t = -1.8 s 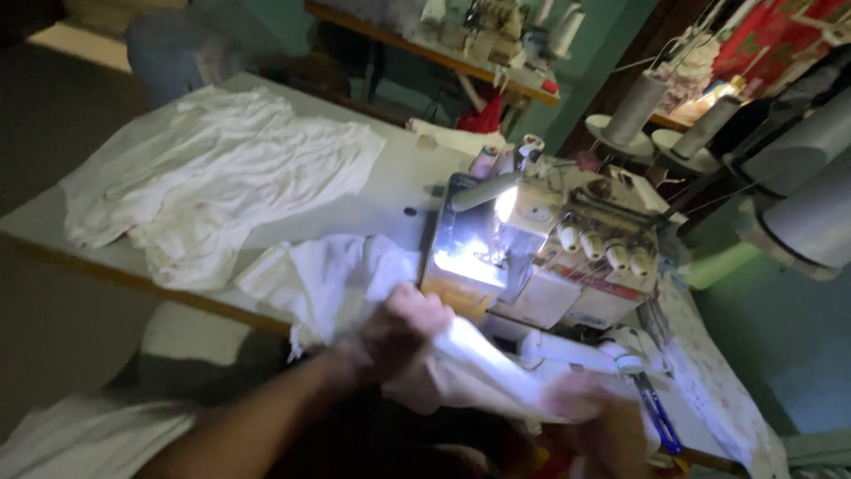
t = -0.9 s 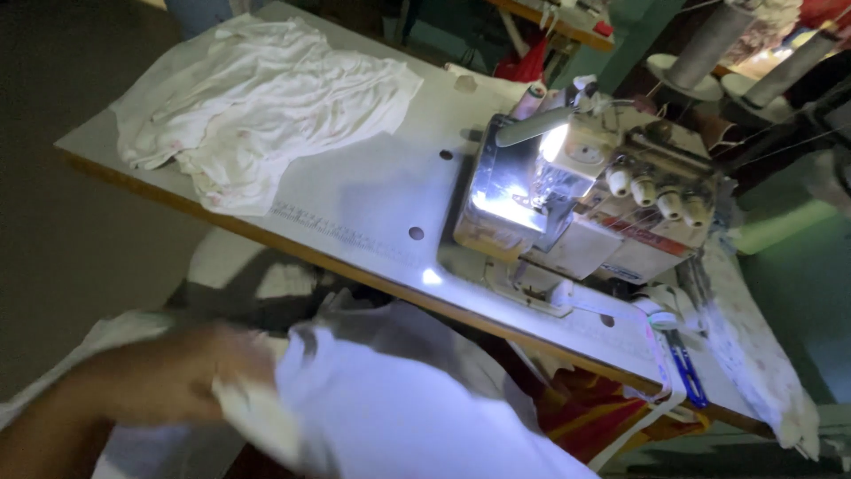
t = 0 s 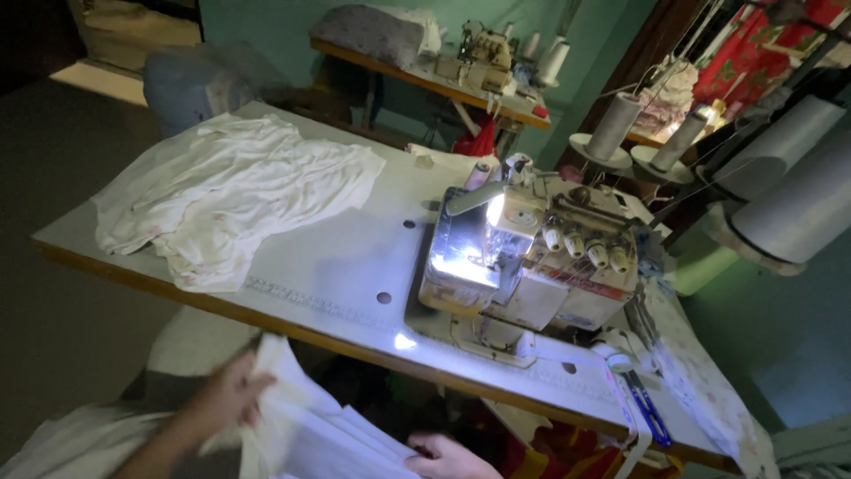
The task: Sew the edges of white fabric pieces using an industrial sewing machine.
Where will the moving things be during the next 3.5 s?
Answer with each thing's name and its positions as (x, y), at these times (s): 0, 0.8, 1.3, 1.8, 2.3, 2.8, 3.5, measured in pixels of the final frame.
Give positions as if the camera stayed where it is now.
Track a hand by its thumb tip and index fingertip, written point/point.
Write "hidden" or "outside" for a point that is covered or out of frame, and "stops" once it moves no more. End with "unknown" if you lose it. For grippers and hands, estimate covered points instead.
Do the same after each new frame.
white floral garment: (326, 432) (386, 320) (390, 294) (392, 294) (396, 309) (389, 269) (391, 274)
left hand: (273, 379)/(269, 379) (451, 251)/(459, 243) (470, 283)/(465, 281) (469, 278)/(463, 276) (486, 274)/(483, 272) (485, 266)/(474, 277) (490, 267)/(484, 268)
right hand: (404, 461)/(409, 462) (468, 359)/(465, 337) (495, 297)/(464, 299) (479, 285)/(480, 303) (504, 282)/(501, 293) (510, 288)/(509, 296) (487, 330)/(495, 343)

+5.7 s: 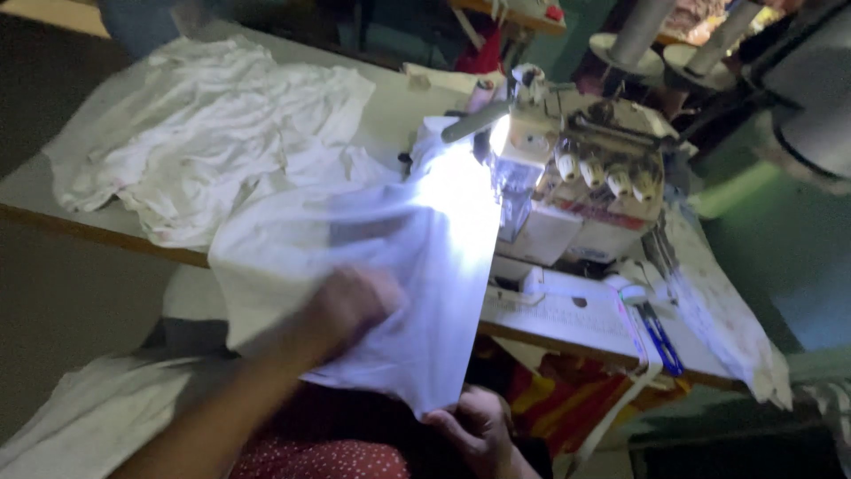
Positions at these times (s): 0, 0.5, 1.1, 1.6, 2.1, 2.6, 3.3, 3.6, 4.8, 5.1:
white floral garment: (372, 253) (376, 271) (381, 269) (384, 274) (397, 282) (392, 243) (400, 233) (352, 209) (342, 196) (344, 193)
white label ribbon: (578, 285) (578, 285) (578, 285) (578, 285) (578, 285) (578, 285) (578, 285) (578, 285) (508, 241) (513, 200)
left hand: (393, 303)/(387, 299) (431, 446)/(443, 435) (435, 446)/(445, 443) (439, 469)/(458, 461) (402, 386)/(429, 366) (412, 353)/(440, 354) (359, 255)/(361, 222) (257, 148)/(269, 132) (477, 236)/(475, 231) (472, 225)/(474, 227)
right hand: (431, 417)/(437, 424) (446, 445)/(437, 436) (461, 460)/(469, 436) (481, 472)/(478, 430) outside/(491, 448) (452, 398)/(458, 388) (494, 244)/(496, 236) (496, 250)/(498, 242) (537, 235)/(532, 240) (531, 219)/(523, 217)

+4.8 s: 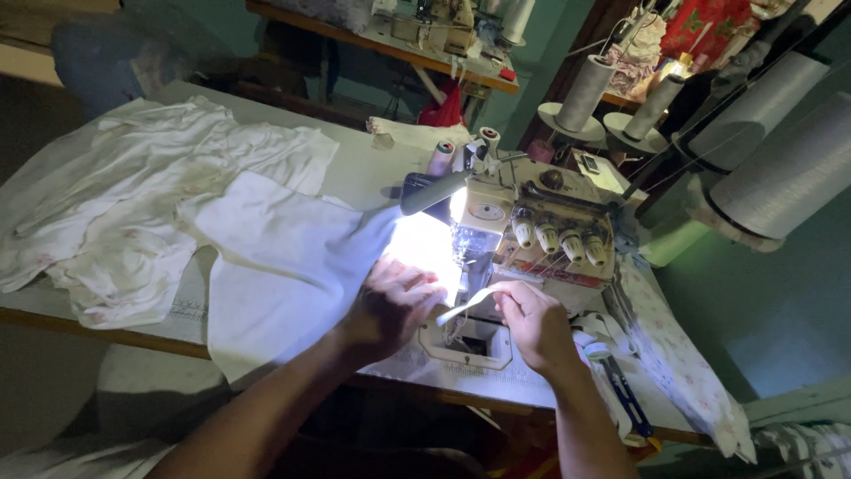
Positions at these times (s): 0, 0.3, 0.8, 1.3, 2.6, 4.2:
white floral garment: (299, 266) (302, 263) (302, 251) (311, 240) (314, 239) (299, 280)
white label ribbon: (472, 301) (475, 262) (473, 272) (474, 266) (473, 263) (544, 342)
left hand: (440, 302)/(438, 296) (435, 289)/(437, 292) (453, 288)/(457, 258) (449, 295)/(450, 294) (448, 291)/(454, 288) (406, 322)/(410, 319)
right hand: (499, 296)/(495, 301) (493, 283)/(485, 280) (482, 280)/(470, 275) (483, 270)/(478, 267) (476, 262)/(477, 261) (455, 330)/(435, 331)

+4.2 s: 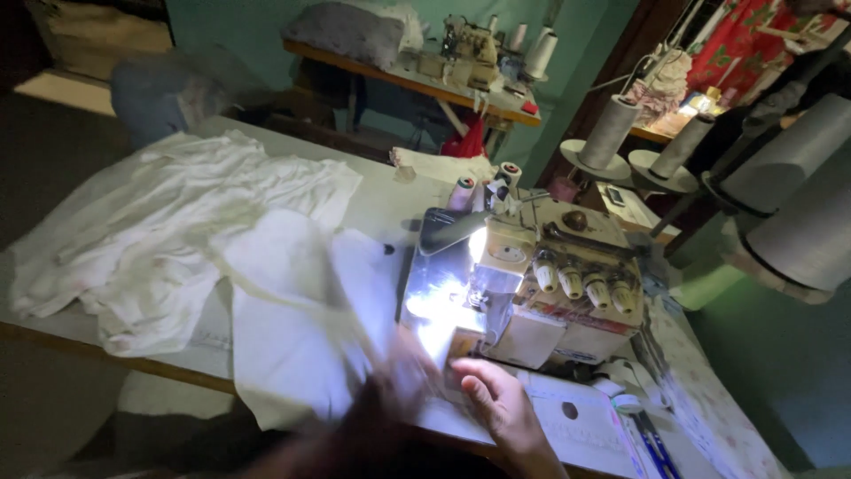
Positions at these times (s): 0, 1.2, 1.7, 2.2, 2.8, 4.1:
white floral garment: (312, 319) outside hidden outside outside outside
white floral garment: (160, 233) (160, 233) (160, 233) (160, 233) (168, 229) (312, 379)
left hand: (420, 363)/(424, 359) (104, 389)/(104, 354) outside outside (19, 289)/outside (280, 247)/(286, 238)

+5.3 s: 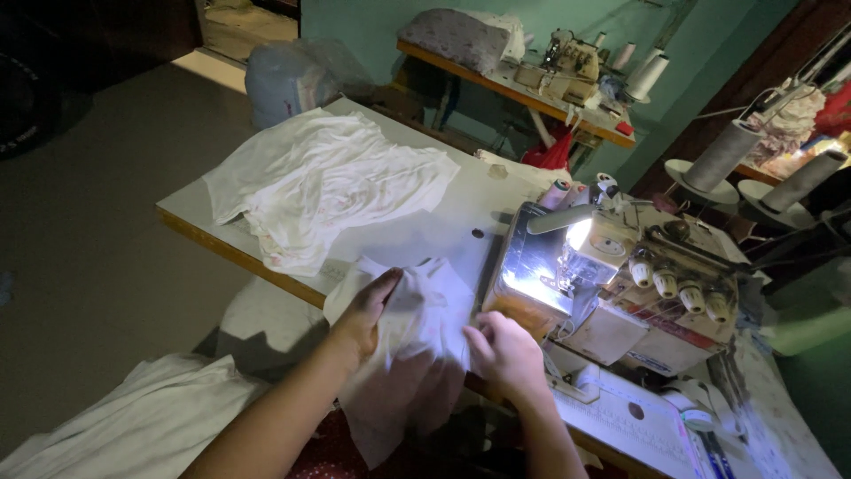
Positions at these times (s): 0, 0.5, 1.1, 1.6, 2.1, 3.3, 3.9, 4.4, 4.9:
white floral garment: (406, 346) (405, 360) (444, 324) (453, 343) (445, 322) (442, 315) (444, 317) (435, 305) (439, 302)
small white fabric piece: (771, 419) (771, 419) (771, 419) (771, 419) (811, 414) (820, 417) (837, 457) (656, 425) (576, 412)
left hand: (401, 269)/(415, 273) (264, 220)/(264, 238) (539, 296)/(533, 290) (539, 278)/(557, 268) (428, 300)/(432, 267) (430, 285)/(439, 262) (431, 284)/(439, 263) (526, 387)/(544, 399) (541, 424)/(534, 433)
right hand: (459, 340)/(469, 334) (533, 374)/(535, 373) unknown

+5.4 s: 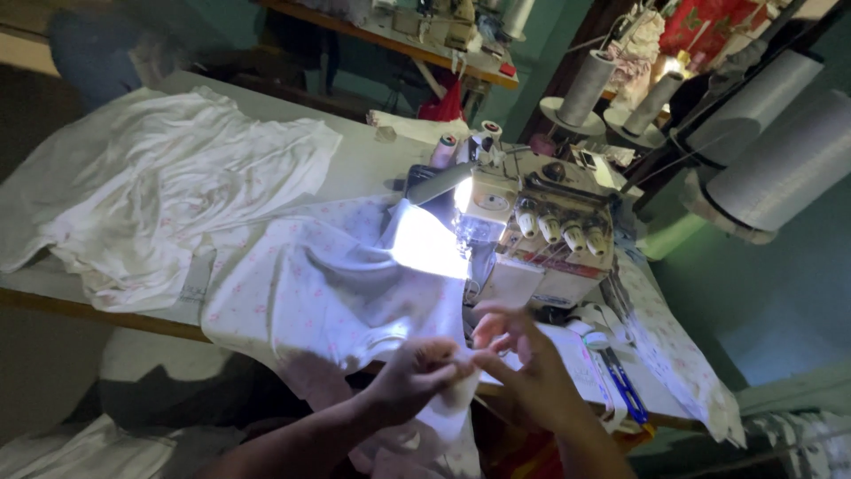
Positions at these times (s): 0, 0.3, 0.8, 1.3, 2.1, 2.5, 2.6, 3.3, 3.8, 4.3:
white floral garment: (339, 293) (331, 290) (330, 274) (326, 272) (322, 278) (321, 275) (323, 275) (322, 270) (329, 268) (331, 270)
small white fabric piece: (455, 389) (433, 349) (441, 305) (430, 289) (430, 300) (435, 295) (436, 295) (439, 300) (454, 294) (452, 303)
left hand: (472, 365)/(438, 376) (449, 305)/(456, 307) (452, 254)/(447, 263) (434, 255)/(438, 242) (422, 249)/(414, 255) (427, 251)/(422, 251) (427, 251)/(422, 252) (445, 279)/(451, 264) (460, 283)/(473, 261) (460, 273)/(469, 259)
right hand: (473, 361)/(475, 318) (435, 385)/(431, 381) (448, 353)/(447, 356) (431, 339)/(424, 335) (441, 356)/(433, 350) (447, 343)/(441, 337) (447, 342)/(441, 339) (451, 347)/(446, 342) (472, 344)/(464, 339) (455, 360)/(457, 358)

